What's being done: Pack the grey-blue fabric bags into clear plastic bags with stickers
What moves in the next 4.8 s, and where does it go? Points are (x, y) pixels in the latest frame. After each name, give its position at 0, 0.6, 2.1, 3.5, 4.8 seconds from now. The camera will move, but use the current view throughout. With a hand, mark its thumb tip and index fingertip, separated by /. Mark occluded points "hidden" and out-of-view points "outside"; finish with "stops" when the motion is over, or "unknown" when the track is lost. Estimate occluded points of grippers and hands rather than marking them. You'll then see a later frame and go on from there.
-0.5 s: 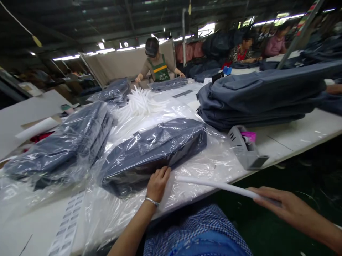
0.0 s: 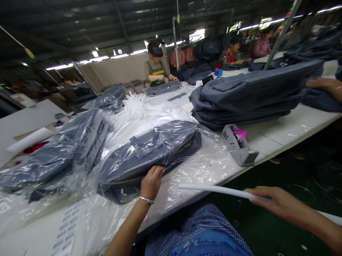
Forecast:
white foam strip: (254, 196) (174, 179) hidden hidden hidden
grey-blue fabric bag in clear plastic bag: (151, 156) (157, 151) (151, 155) stops
left hand: (163, 172)/(164, 171) (153, 157)/(156, 141) (167, 182)/(172, 177) (136, 187)/(141, 173) (131, 186)/(140, 175)
right hand: (250, 199)/(242, 193) (163, 187)/(161, 181) (171, 182)/(169, 187) (196, 152)/(188, 144) (190, 190)/(187, 190)

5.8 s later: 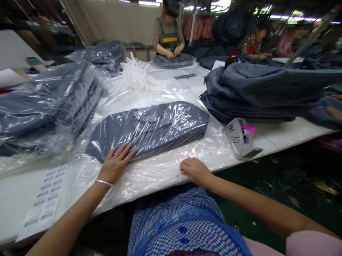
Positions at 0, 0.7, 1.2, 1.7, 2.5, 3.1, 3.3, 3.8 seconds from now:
grey-blue fabric bag in clear plastic bag: (150, 132) (150, 129) (158, 129) (163, 127) (165, 127) (164, 128) (165, 128) (148, 130)
left hand: (125, 159)/(137, 149) (122, 159)/(137, 150) (125, 170)/(123, 160) (97, 153)/(104, 152) (86, 155)/(90, 156) (94, 149)/(93, 155) (84, 148)/(80, 155) (120, 145)/(117, 146)
right hand: (182, 171)/(182, 171) (167, 128)/(167, 129) (166, 129)/(166, 130) (166, 128)/(167, 129) (166, 129)/(167, 130) (166, 129)/(168, 130) (166, 129)/(167, 130) (165, 128)/(165, 129)

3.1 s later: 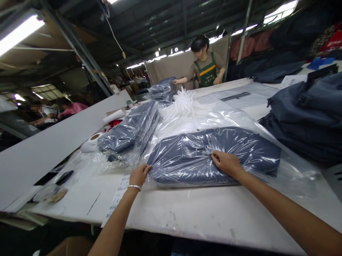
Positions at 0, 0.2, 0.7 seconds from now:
grey-blue fabric bag in clear plastic bag: (211, 156) (212, 157) (194, 156)
left hand: (151, 166)/(149, 171) (145, 165)/(142, 169) (169, 167)/(165, 167)

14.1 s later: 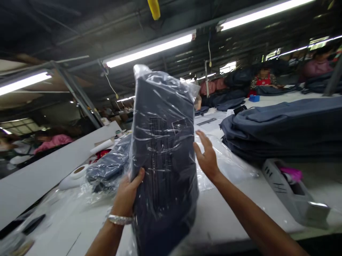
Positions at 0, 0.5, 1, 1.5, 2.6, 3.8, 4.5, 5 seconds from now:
grey-blue fabric bag in clear plastic bag: (163, 164) (216, 209) (205, 181) (200, 184) stops
sheet of barcode stickers: (103, 233) (103, 233) (103, 233) (109, 232) (107, 255) (109, 237) (115, 230) (119, 226)
left hand: (146, 171)/(147, 172) (185, 220)/(195, 219) (111, 241)/(107, 241) outside outside outside outside/(109, 251) (116, 254)/(120, 249)
right hand: (192, 147)/(193, 135) (186, 158)/(192, 161) (161, 198)/(158, 199) (120, 252)/outside outside/(85, 251) (112, 230)/(110, 236) (116, 252)/(120, 252) (117, 252)/(118, 254)

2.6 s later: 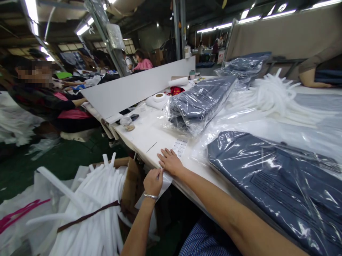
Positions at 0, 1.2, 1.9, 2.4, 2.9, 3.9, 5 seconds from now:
sheet of barcode stickers: (168, 167) (173, 159) (181, 161) (184, 161) (183, 160) (180, 151) (180, 151)
small white barcode sticker: hidden hidden hidden hidden (175, 178) (217, 184) (338, 197)
left hand: (163, 170)/(164, 173) (164, 167)/(161, 169) (178, 178)/(177, 173) (183, 181)/(185, 180) (179, 175)/(179, 175) (211, 186)/(213, 181) (339, 185)/(321, 169)
right hand: (160, 162)/(158, 155) (181, 161)/(177, 161) (184, 180)/(184, 181) (184, 181)/(182, 180) (184, 179)/(184, 180) (224, 188)/(217, 185) outside

